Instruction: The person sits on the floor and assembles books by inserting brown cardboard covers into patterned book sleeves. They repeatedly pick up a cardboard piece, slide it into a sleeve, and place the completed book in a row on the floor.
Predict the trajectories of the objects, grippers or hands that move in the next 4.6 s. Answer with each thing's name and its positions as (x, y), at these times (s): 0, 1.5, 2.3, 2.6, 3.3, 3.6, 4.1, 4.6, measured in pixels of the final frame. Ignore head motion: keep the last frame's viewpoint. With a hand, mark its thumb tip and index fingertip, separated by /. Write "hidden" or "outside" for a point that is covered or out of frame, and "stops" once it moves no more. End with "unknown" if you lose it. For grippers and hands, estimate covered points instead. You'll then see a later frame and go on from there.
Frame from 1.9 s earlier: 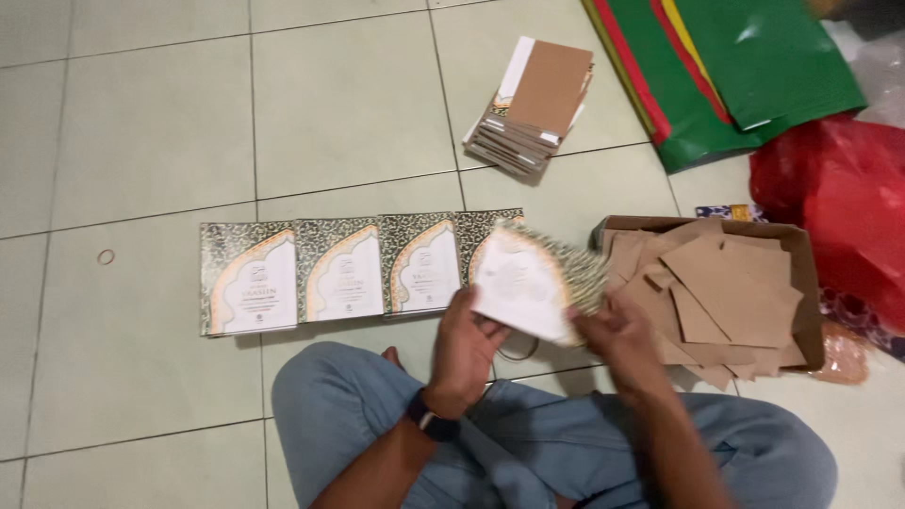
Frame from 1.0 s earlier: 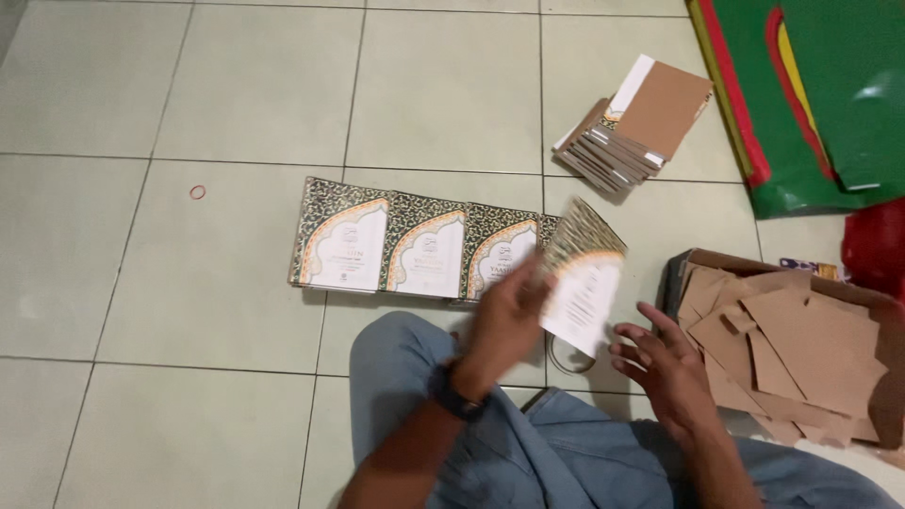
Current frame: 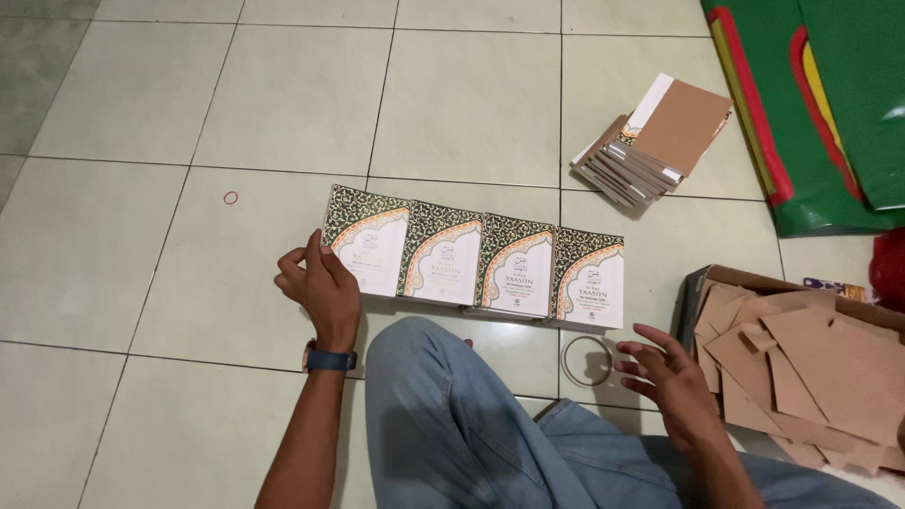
green patterned Yaasiin booklet: (677, 126) (670, 151) (653, 379) (647, 372) (646, 356) (640, 361) (560, 271) (660, 374)
brown cardboard sheet: hidden hidden (686, 382) (698, 386) (755, 388) (756, 391) (868, 355) (884, 365)
left hand: (322, 262)/(319, 239) (596, 304)/(604, 282) (653, 377)/(651, 363) (654, 379)/(656, 373) (634, 330)/(652, 316) (621, 335)/(635, 315) (534, 273)/(558, 269) (614, 347)/(623, 353)
right hand: (637, 355)/(635, 336) (669, 206)/(663, 174) (658, 374)/(723, 335) (695, 355)/(698, 336) (753, 351)/(723, 347) (752, 355)/(726, 354) (884, 415)/(865, 407) (676, 391)/(670, 362)

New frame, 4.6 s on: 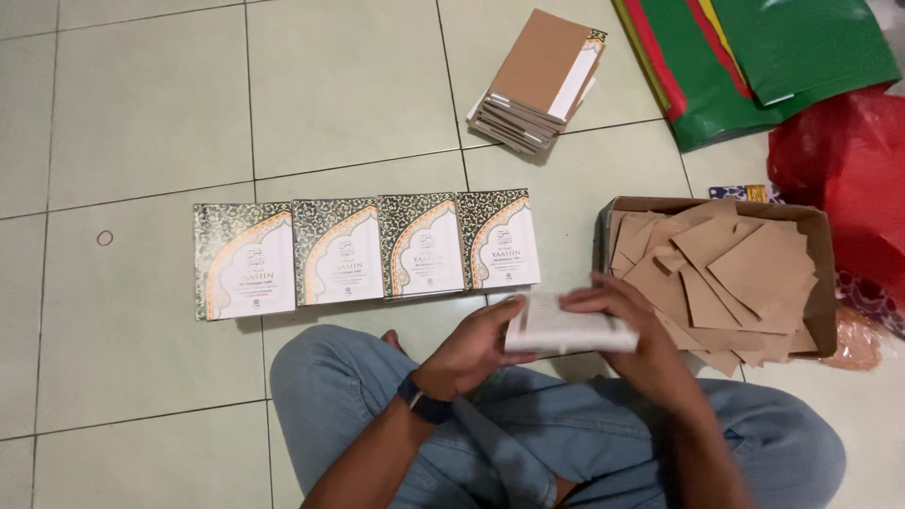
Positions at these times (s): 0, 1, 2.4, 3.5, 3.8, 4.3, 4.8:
green patterned Yaasiin booklet: (568, 325) (527, 297) (523, 249) (498, 235) (505, 234) stops
green patterned Yaasiin booklet: (547, 66) (547, 66) (547, 66) (547, 66) (547, 66) (536, 76) (548, 259)
brown cardboard sheet: hidden (625, 300) (742, 266) stops
left hand: (523, 307)/(537, 310) (503, 273)/(524, 279) (501, 299)/(477, 271) (497, 286)/(478, 258) (495, 283)/(461, 250) (488, 271)/(464, 242) (529, 311)/(542, 258)
right hand: (581, 342)/(568, 316) (636, 278)/(642, 287) (548, 269)/(559, 242) (508, 261)/(528, 226) (526, 174)/(550, 134) (540, 144)/(538, 111) (577, 300)/(547, 279)

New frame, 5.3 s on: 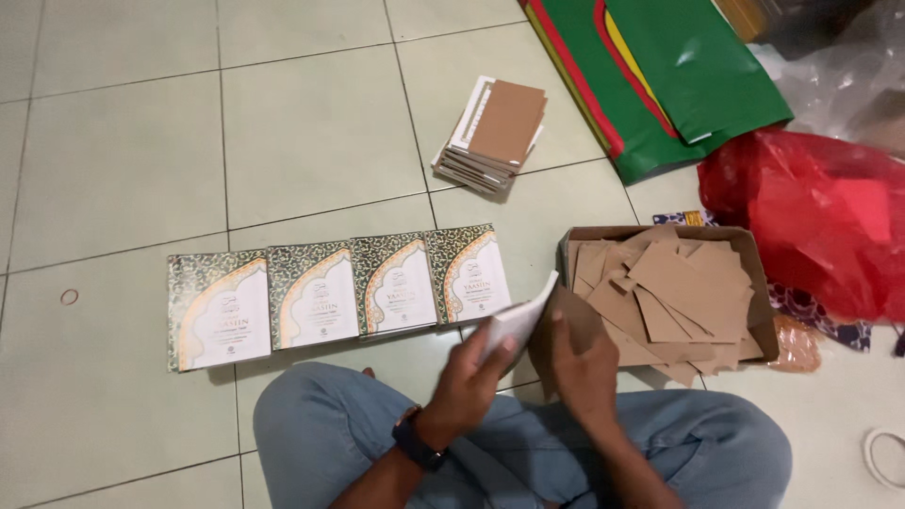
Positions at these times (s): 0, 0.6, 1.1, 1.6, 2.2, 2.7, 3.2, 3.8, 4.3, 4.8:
green patterned Yaasiin booklet: (518, 322) (490, 341) (461, 321) (453, 317) (509, 345) (520, 327) (508, 330) (498, 340) (500, 338) (449, 303)
brown cardboard sheet: (563, 336) (577, 346) (582, 327) (688, 290) (726, 293) stops
brown cardboard sheet: hidden hidden hidden hidden hidden (530, 328) (564, 337) (577, 344) (578, 342) (656, 309)
left hand: (513, 347)/(520, 318) (450, 312)/(471, 306) (405, 308)/(413, 286) (397, 299)/(418, 279) (468, 319)/(475, 295) (501, 338)/(505, 370) (487, 335)/(492, 345) (455, 317)/(455, 350) (460, 324)/(470, 343) (386, 311)/(380, 293)
right hand: (562, 321)/(558, 326) (570, 306)/(573, 324) (589, 297)/(581, 303) (723, 338)/(689, 326) (536, 353)/(533, 339) (529, 337)/(565, 283) (565, 313)/(560, 338) (571, 316)/(564, 319) (575, 311)/(566, 317) (678, 305)/(677, 306)

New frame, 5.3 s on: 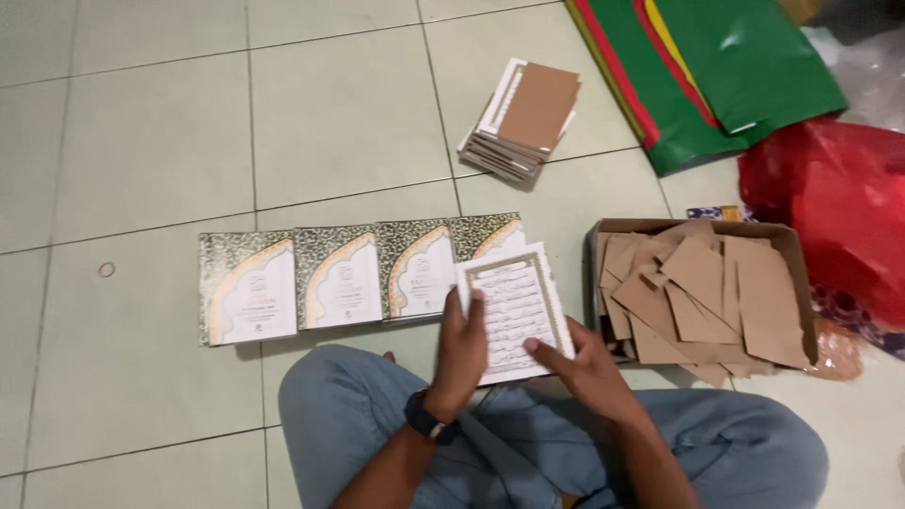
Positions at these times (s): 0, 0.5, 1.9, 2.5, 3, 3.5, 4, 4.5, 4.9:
green patterned Yaasiin booklet: (513, 314) (499, 287) (416, 265) stops
left hand: (477, 298)/(485, 300) (484, 301)/(486, 298) (383, 277)/(373, 251) (393, 271)/(373, 266) (394, 273)/(376, 271) (400, 258)/(370, 242) (486, 215)/(469, 229) (482, 212)/(467, 229) (495, 222)/(491, 205)
right hand: (530, 350)/(525, 329) (490, 379)/(495, 328) (522, 357)/(521, 322) (511, 324)/(527, 290) (505, 317)/(508, 291) (500, 323)/(507, 289) (503, 314)/(509, 291) (499, 317)/(504, 291) (494, 166)/(526, 99)

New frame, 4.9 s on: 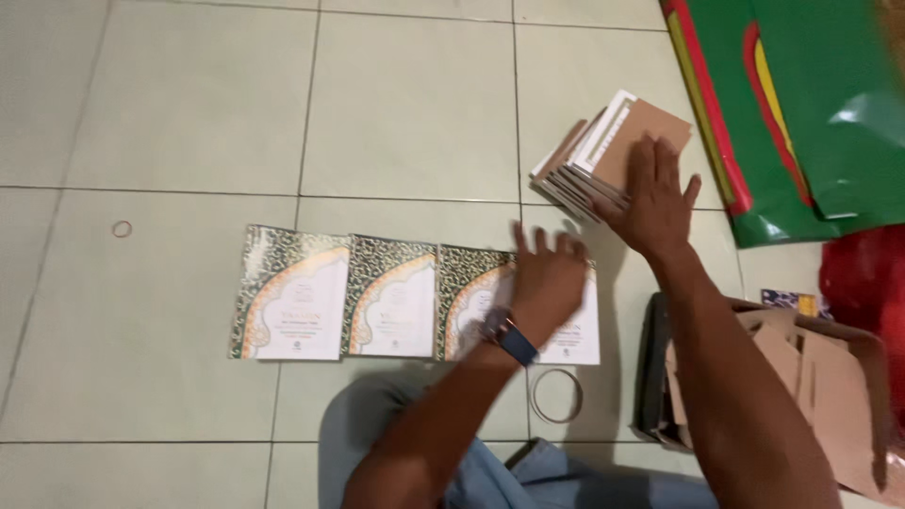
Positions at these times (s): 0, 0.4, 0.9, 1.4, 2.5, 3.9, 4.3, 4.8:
green patterned Yaasiin booklet: (629, 146) (630, 164) (620, 385) (609, 406) (605, 415) (561, 376) (577, 376) (645, 424)
brown cardboard sheet: hidden hidden (647, 396) (695, 440) (713, 455) (722, 390) (791, 412) (791, 412)
left hand: (580, 279)/(577, 257) (624, 334)/(618, 327) (633, 396)/(623, 417) (644, 428)/(637, 421) (630, 423)/(633, 423) (532, 371)/(545, 348) (572, 353)/(532, 348) (631, 395)/(611, 361)
right hand: (587, 214)/(642, 148) (619, 241)/(624, 198) (618, 480)/(671, 396) (715, 418)/(696, 444) (724, 412)/(709, 419) (711, 393)/(704, 408) (756, 405)/(710, 401) (686, 441)/(688, 427)

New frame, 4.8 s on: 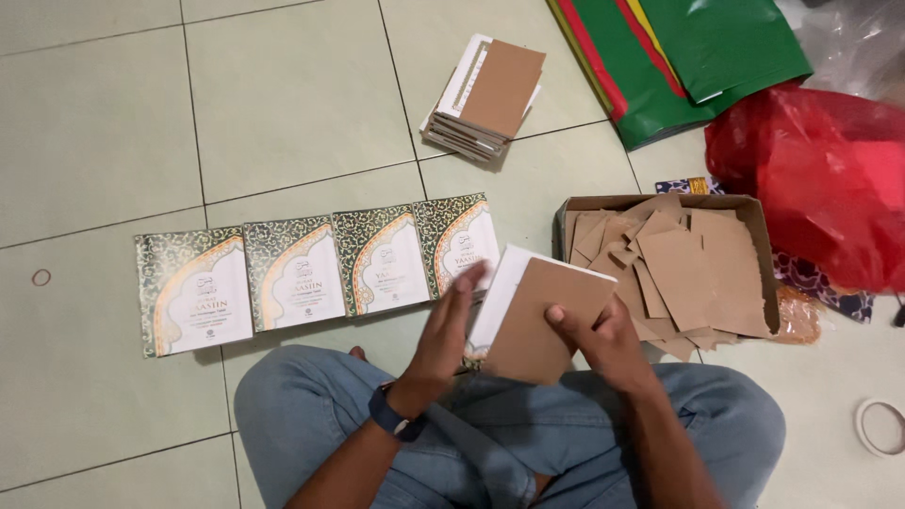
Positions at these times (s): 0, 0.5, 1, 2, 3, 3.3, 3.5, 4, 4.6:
green patterned Yaasiin booklet: (537, 317) (535, 305) (514, 318) (451, 284) (544, 320) (489, 280) (459, 248) (448, 242) (450, 240)
brown cardboard sheet: (547, 322) (554, 318) (574, 322) (638, 270) (756, 217) stops
left hand: (469, 278)/(482, 265) (523, 333)/(531, 350) (505, 295)/(504, 307) (406, 284)/(415, 263) (523, 332)/(526, 328) (482, 313)/(464, 290) (448, 288)/(428, 258) (445, 277)/(417, 254) (441, 274)/(417, 253)
right hand: (549, 314)/(555, 303) (539, 331)/(564, 266) (583, 291)/(596, 332) (687, 272)/(658, 268) (586, 274)/(597, 249) (515, 284)/(524, 259) (494, 249)/(510, 222) (470, 253)/(492, 224) (482, 239)/(507, 219)

